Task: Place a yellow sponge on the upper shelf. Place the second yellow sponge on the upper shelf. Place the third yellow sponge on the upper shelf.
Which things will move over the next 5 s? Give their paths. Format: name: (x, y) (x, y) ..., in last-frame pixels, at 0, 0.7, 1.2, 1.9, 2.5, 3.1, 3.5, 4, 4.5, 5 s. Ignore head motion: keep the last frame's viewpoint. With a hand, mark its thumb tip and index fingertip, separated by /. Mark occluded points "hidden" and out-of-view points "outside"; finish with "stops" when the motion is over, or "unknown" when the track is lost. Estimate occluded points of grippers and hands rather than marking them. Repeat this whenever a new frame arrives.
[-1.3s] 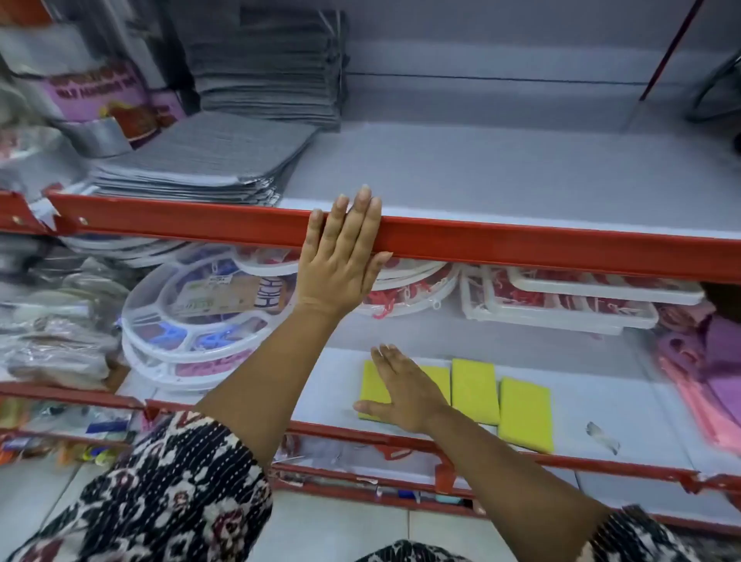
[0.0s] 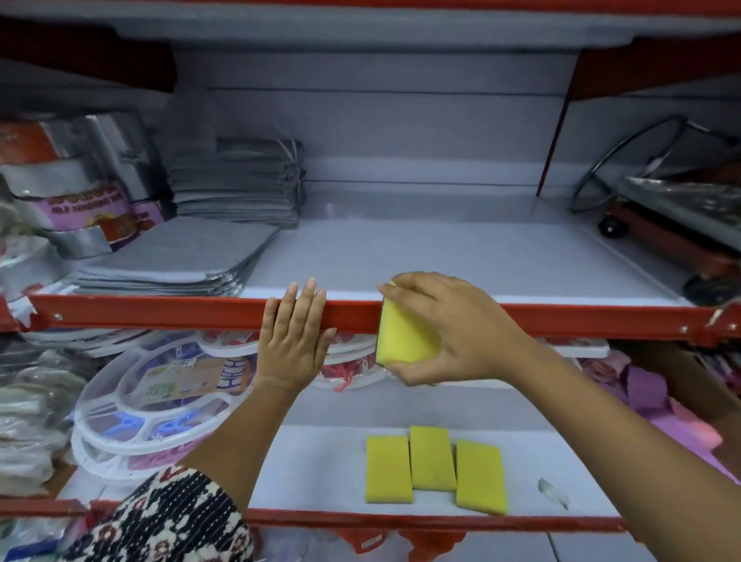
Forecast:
yellow sponge: (408, 333) (385, 279) stops
yellow sponge: (389, 468) (389, 468) (389, 468) (370, 458) (407, 429) (450, 241) (437, 273) (450, 279) stops
yellow sponge: (432, 458) (432, 458) (432, 458) (432, 458) (432, 458) (432, 458) (432, 458) (432, 458) (424, 447) (425, 431)
left hand: (327, 323)/(315, 284) (327, 322)/(316, 283) (341, 314)/(322, 275) (341, 319)/(327, 281) (338, 313)/(326, 275) stops
right hand: (391, 364)/(381, 288) (368, 298)/(350, 261) (379, 402)/(377, 368) (351, 472)/(363, 431) (396, 454)/(404, 406) (429, 259)/(450, 222) (419, 269)/(438, 278) (418, 413)/(423, 390) (402, 463)/(424, 423) (412, 454)/(423, 404)

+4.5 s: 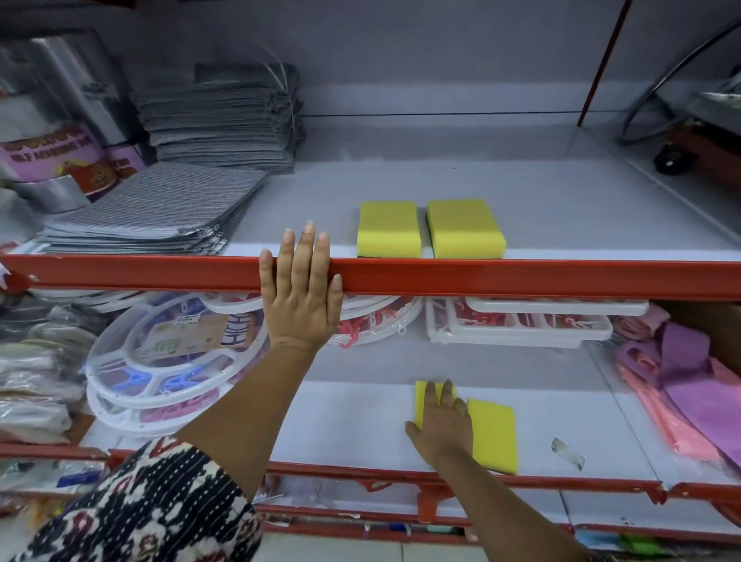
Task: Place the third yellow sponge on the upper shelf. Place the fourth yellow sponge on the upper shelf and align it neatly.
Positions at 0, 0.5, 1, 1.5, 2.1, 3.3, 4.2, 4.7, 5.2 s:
yellow sponge: (433, 406) (432, 395) (587, 239) (533, 220) (547, 232) (547, 232) (538, 228) (552, 231) (535, 226)
yellow sponge: (492, 436) (492, 436) (492, 436) (492, 436) (492, 436) (665, 225) (638, 229) stops
left hand: (331, 273)/(316, 231) (330, 271)/(314, 228) (331, 266)/(314, 228) (332, 266)/(314, 230) (331, 270)/(315, 233) (330, 268)/(313, 231) (351, 245)/(343, 221) (410, 222)/(398, 255) (421, 248)/(425, 237)
right hand: (409, 420)/(434, 381) (417, 419)/(431, 367) (547, 265)/(592, 197) (513, 221)/(517, 232) (483, 395)/(495, 382) (607, 237)/(684, 172) (525, 207)/(515, 196) (442, 238)/(438, 240) (523, 225)/(522, 248)

